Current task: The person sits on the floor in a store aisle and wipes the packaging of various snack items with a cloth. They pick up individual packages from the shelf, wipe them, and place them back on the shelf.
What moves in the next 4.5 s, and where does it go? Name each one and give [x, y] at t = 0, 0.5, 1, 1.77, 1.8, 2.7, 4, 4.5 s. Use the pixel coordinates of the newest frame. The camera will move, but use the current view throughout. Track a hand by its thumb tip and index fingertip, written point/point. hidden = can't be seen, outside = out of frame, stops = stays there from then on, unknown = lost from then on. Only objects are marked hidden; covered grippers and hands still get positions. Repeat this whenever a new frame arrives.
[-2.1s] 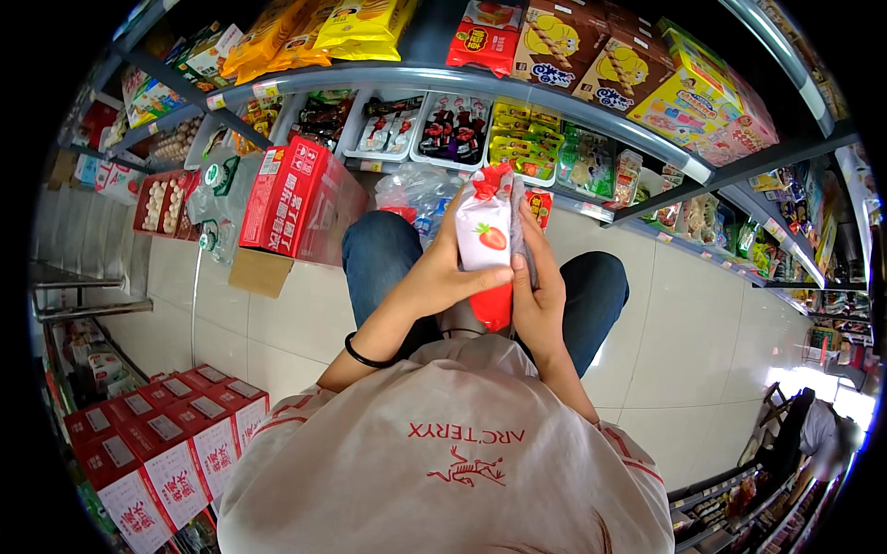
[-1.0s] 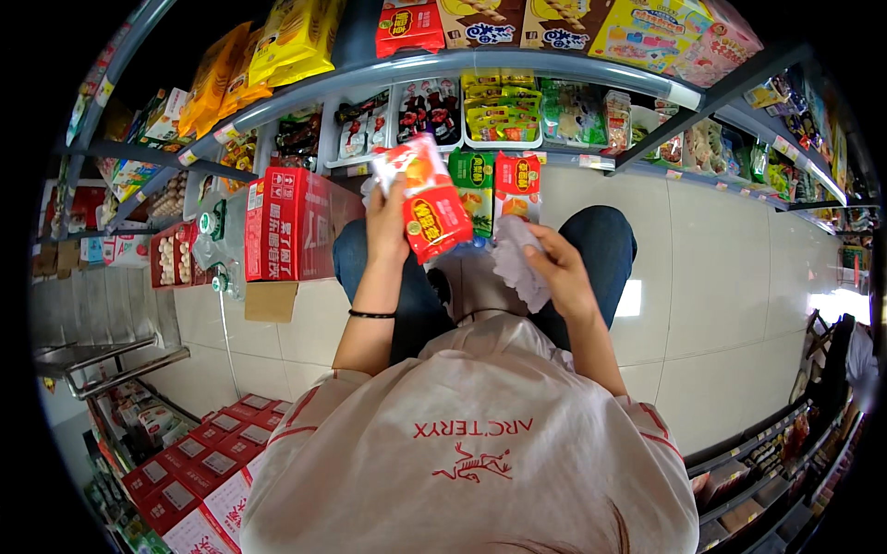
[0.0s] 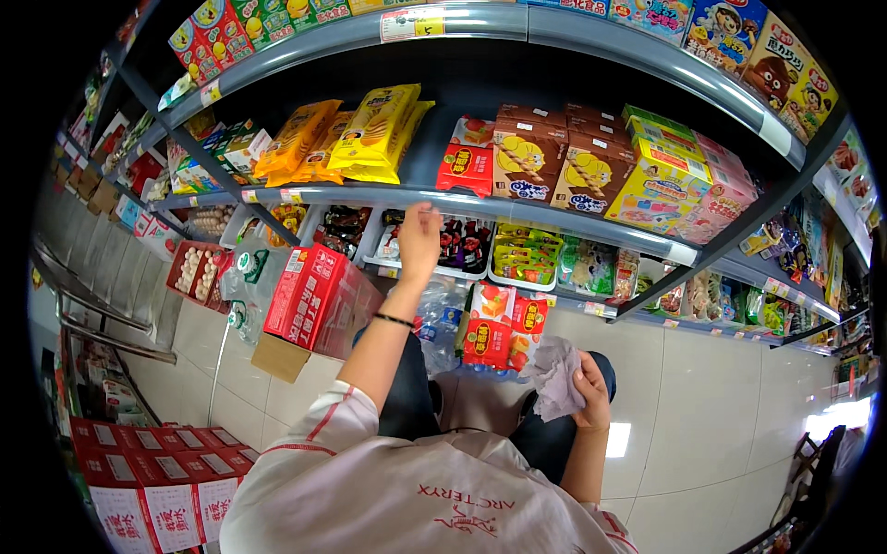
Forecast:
gray cleaning cloth: [553, 377] [554, 373] [551, 373] [544, 336] [543, 326] [415, 336] [491, 282] [470, 389]
red and white strawberry snack pack: [468, 155] [467, 151] [453, 168] [429, 290] [431, 294] [435, 298] [468, 352] [404, 274]
left hand: [436, 213]/[427, 208] [436, 170]/[433, 170] [423, 171]/[423, 184] [420, 346]/[428, 298] [425, 352]/[428, 298] [423, 394]/[414, 309] [476, 387]/[471, 337] [376, 278]/[412, 267]
right hand: [577, 372]/[569, 349] [576, 368]/[568, 345] [574, 367]/[565, 343] [562, 334]/[564, 308] [555, 331]/[559, 302] [447, 377]/[416, 344] [508, 312]/[515, 257] [492, 390]/[488, 359]

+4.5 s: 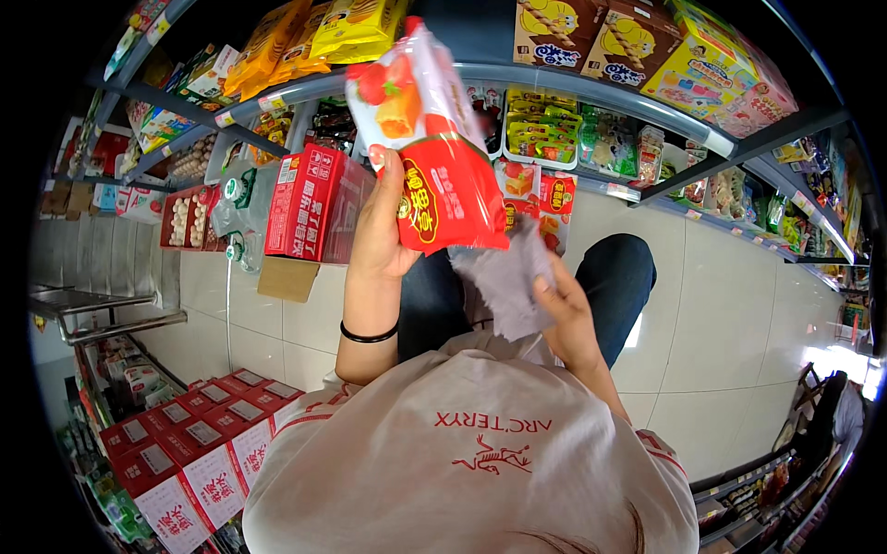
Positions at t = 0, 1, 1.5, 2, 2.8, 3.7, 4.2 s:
gray cleaning cloth: [510, 280] [483, 195] [531, 199] [527, 147] [495, 223] [544, 309] [566, 287]
red and white strawberry snack pack: [427, 145] [460, 160] [498, 175] [489, 185] [505, 215] [550, 213] [561, 208]
left hand: [388, 159]/[430, 142] [411, 166]/[466, 142] [518, 222]/[457, 137] [501, 210]/[443, 139] [477, 250]/[472, 212] [526, 216]/[515, 194] [504, 222]/[487, 184]
right hand: [537, 280]/[526, 243] [505, 255]/[484, 218] [539, 244]/[545, 192] [535, 193]/[545, 143] [490, 271]/[476, 227] [547, 253]/[544, 243] [568, 235]/[569, 234]

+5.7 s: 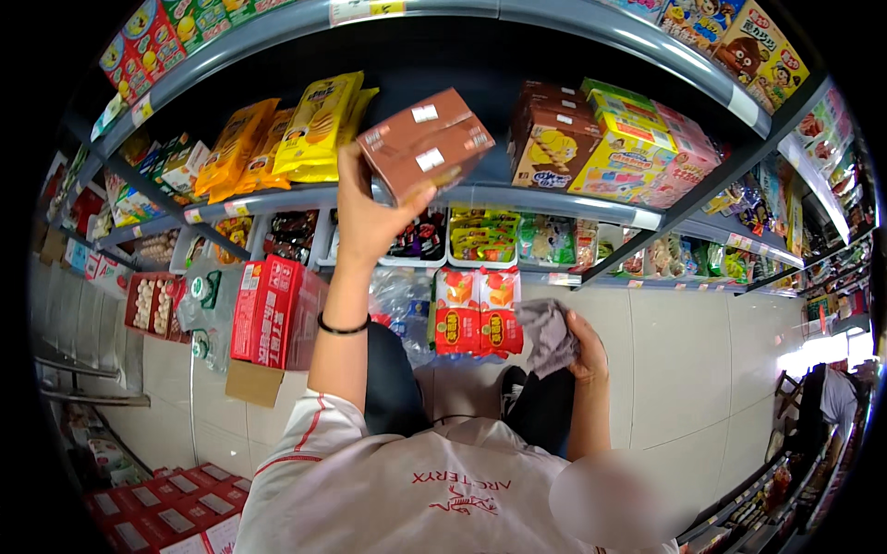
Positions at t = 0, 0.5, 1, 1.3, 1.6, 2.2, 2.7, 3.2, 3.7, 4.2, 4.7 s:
gray cleaning cloth: [547, 337] [449, 279] [557, 285] [499, 285] [501, 347] [440, 340] [564, 319] [501, 362] [579, 330] [473, 324] [540, 364]
pair of brown wafer roll boxes: [424, 147] [410, 308] [460, 315] [433, 311] [407, 270] [430, 267] [444, 273] [488, 259] [439, 303] [420, 287] [426, 270]
left hand: [435, 189]/[384, 140] [451, 326]/[409, 273] [467, 344]/[423, 282] [417, 297]/[403, 267] [354, 250]/[377, 233] [382, 250]/[421, 233] [404, 253]/[429, 241] [430, 290]/[423, 261] [378, 289]/[415, 262] [373, 269]/[407, 252] [423, 262]/[398, 256]
right hand: [574, 310]/[552, 302] [447, 346]/[432, 284] [591, 285]/[561, 241] [509, 331]/[509, 267] [522, 347]/[520, 315] [458, 376]/[437, 358] [502, 316]/[483, 296] [505, 327]/[541, 278] [588, 314]/[587, 297] [495, 371]/[470, 355] [459, 356]/[483, 299]

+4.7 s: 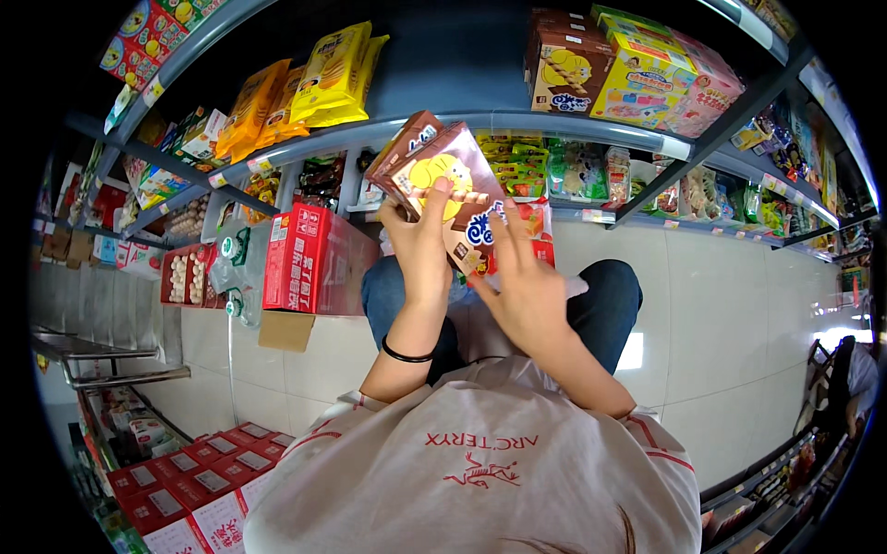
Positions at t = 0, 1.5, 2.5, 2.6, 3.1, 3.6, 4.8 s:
gray cleaning cloth: [565, 287] [548, 302] [577, 242] [574, 242] [570, 239] [570, 238] [557, 280]
pair of brown wafer roll boxes: [442, 191] [517, 218] [489, 55] [492, 53] [489, 62] [498, 63] [501, 65]
left hand: [437, 181]/[414, 182] [514, 248]/[488, 177] [475, 76]/[466, 43] [478, 73]/[469, 39] [482, 92]/[475, 54] [500, 101]/[465, 52] [485, 271]/[468, 258]
right hand: [481, 280]/[502, 217] [533, 282]/[530, 212] [583, 201]/[572, 185] [580, 200]/[570, 185] [576, 200]/[565, 185] [574, 201]/[562, 186] [547, 252]/[560, 253]

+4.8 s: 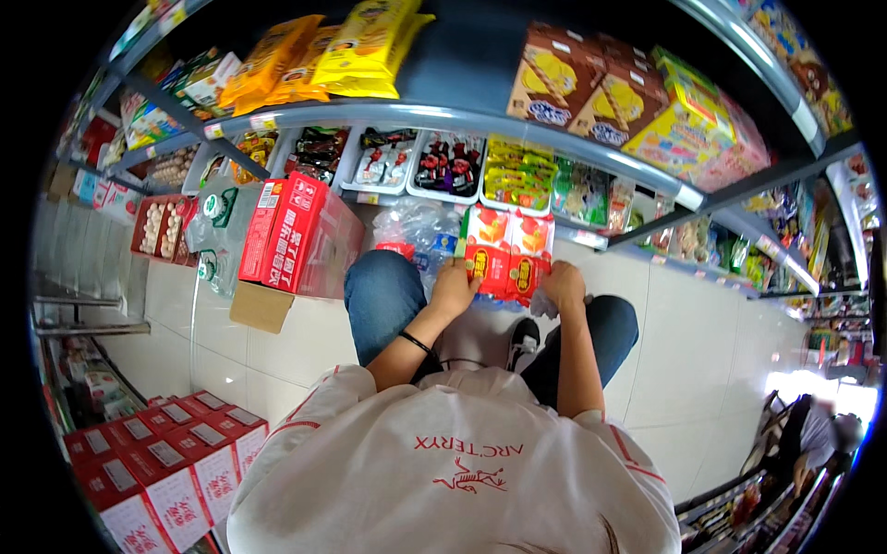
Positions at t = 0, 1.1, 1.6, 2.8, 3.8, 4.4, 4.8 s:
gray cleaning cloth: [546, 298] [601, 354] [608, 353] [602, 349] [597, 353] stops
red and white strawberry snack pack: [485, 251] [485, 251] [485, 251] [489, 252] [424, 169] [472, 47] [482, 62]
red and white strawberry snack pack: [528, 258] [442, 60] [480, 66] [480, 96] stops
left hand: [478, 278]/[463, 262] [435, 90]/[431, 80] [471, 70]/[464, 81] [480, 264]/[460, 252] [389, 195]/[389, 204] [446, 44]/[440, 51] [459, 56]/[451, 66]
right hand: [541, 269]/[553, 272] [634, 312]/[606, 296] [639, 311]/[605, 294] [630, 308]/[595, 288] [629, 312]/[595, 291] [628, 312]/[593, 293] [624, 308]/[587, 290]

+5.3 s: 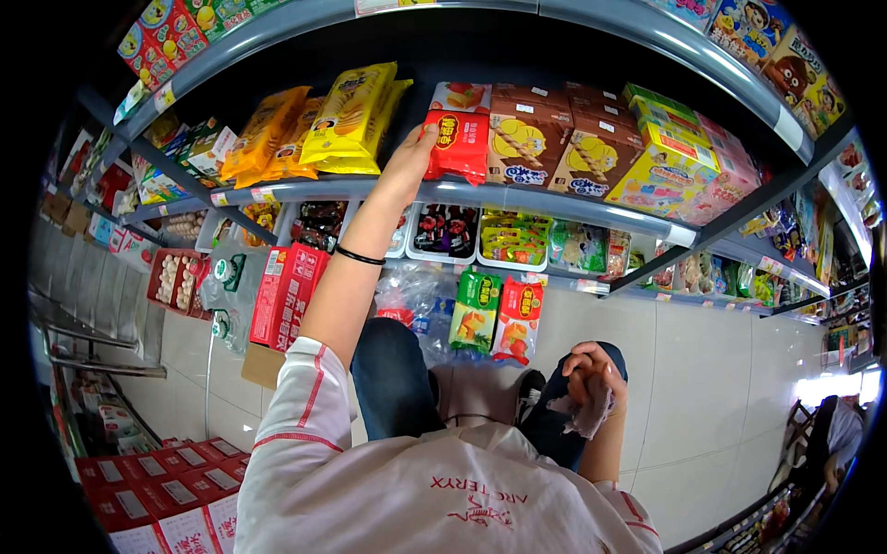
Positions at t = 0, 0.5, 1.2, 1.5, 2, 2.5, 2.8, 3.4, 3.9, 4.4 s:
gray cleaning cloth: [586, 403] [591, 405] [591, 405] [586, 403] [545, 377] [518, 379] [509, 378] [595, 380] stops
red and white strawberry snack pack: [518, 320] [518, 320] [519, 312] [520, 314] [518, 309] [493, 318] [489, 309] [363, 106] [396, 115] [397, 134]
left hand: [432, 121]/[439, 123] [471, 266]/[462, 245] [517, 346]/[535, 337] [518, 343]/[532, 330] [506, 336]/[510, 321] [468, 367]/[444, 322] [466, 351]/[474, 331] [373, 129]/[369, 130] [378, 123]/[393, 127] [397, 134]/[402, 153]
right hand: [615, 365]/[576, 349] [616, 363]/[578, 347] [616, 363]/[578, 347] [612, 360]/[579, 342] [554, 331]/[546, 328] [520, 325]/[508, 312] [508, 327]/[502, 306] [631, 335]/[602, 313] [626, 338]/[595, 317] [627, 340]/[596, 319]

